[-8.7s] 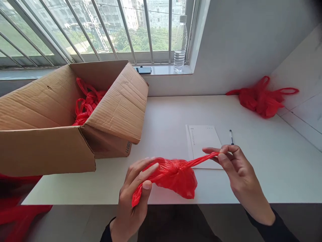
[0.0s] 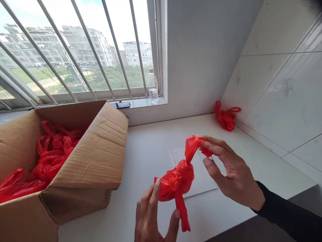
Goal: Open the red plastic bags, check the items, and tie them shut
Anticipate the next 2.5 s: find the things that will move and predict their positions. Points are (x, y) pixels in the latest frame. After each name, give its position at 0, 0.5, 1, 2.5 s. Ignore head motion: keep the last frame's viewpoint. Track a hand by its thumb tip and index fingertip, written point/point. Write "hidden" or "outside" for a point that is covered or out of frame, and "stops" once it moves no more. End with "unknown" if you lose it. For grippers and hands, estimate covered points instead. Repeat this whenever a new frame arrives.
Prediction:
red plastic bag: (176, 180) (171, 205) (168, 212) (164, 220)
left hand: (165, 205)/(157, 183) (159, 216)/(161, 212) (144, 210)/(143, 213) (139, 229)/(144, 233)
right hand: (208, 158)/(200, 140) (183, 196)/(185, 165) (192, 198)/(188, 184) (186, 218)/(174, 216)

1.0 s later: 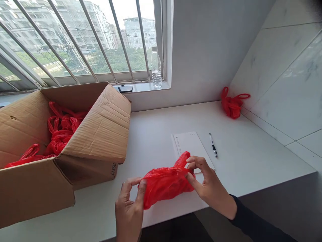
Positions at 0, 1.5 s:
left hand: (145, 181)/(144, 184) (140, 193)/(144, 197)
right hand: (189, 174)/(186, 163) (182, 188)/(171, 186)

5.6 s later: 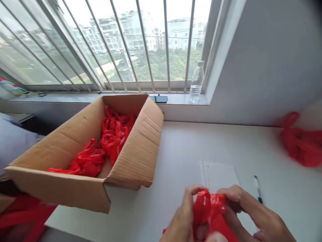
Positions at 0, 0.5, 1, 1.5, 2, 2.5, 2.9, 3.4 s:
red plastic bag: (210, 216) (198, 194) (191, 218) (202, 224) (202, 221) (196, 207) (195, 208) (195, 210)
left hand: (219, 226)/(206, 194) (206, 198)/(211, 202) (198, 183)/(203, 195) (181, 199)/(203, 191) (176, 207)/(187, 191) (185, 210)/(197, 193) (179, 209)/(186, 192) (171, 208)/(173, 204)

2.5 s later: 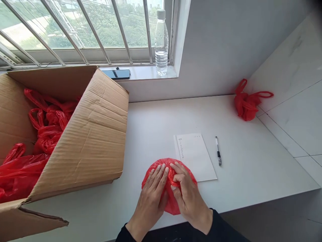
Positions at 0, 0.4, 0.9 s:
left hand: (162, 188)/(169, 171) (155, 190)/(160, 173) (147, 192)/(150, 188)
right hand: (174, 186)/(172, 185) (175, 182)/(173, 179) (186, 171)/(183, 169)

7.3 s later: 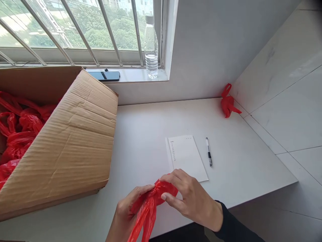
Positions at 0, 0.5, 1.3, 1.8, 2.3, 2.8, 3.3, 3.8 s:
red plastic bag: (153, 198) (155, 197) (157, 194) (157, 191) (160, 190) (161, 191) (160, 190) (155, 192)
left hand: (151, 202)/(154, 187) (151, 204)/(155, 195) (148, 201)/(153, 200) (144, 199)/(149, 199) (154, 198)/(158, 200) (147, 195)/(151, 198) (151, 197)/(154, 189) (136, 191)/(138, 187)
right hand: (163, 196)/(161, 185) (162, 197)/(159, 191) (171, 190)/(169, 191) (174, 185)/(172, 185) (171, 192)/(165, 191) (180, 184)/(179, 188) (177, 189)/(176, 192) (181, 182)/(180, 186)

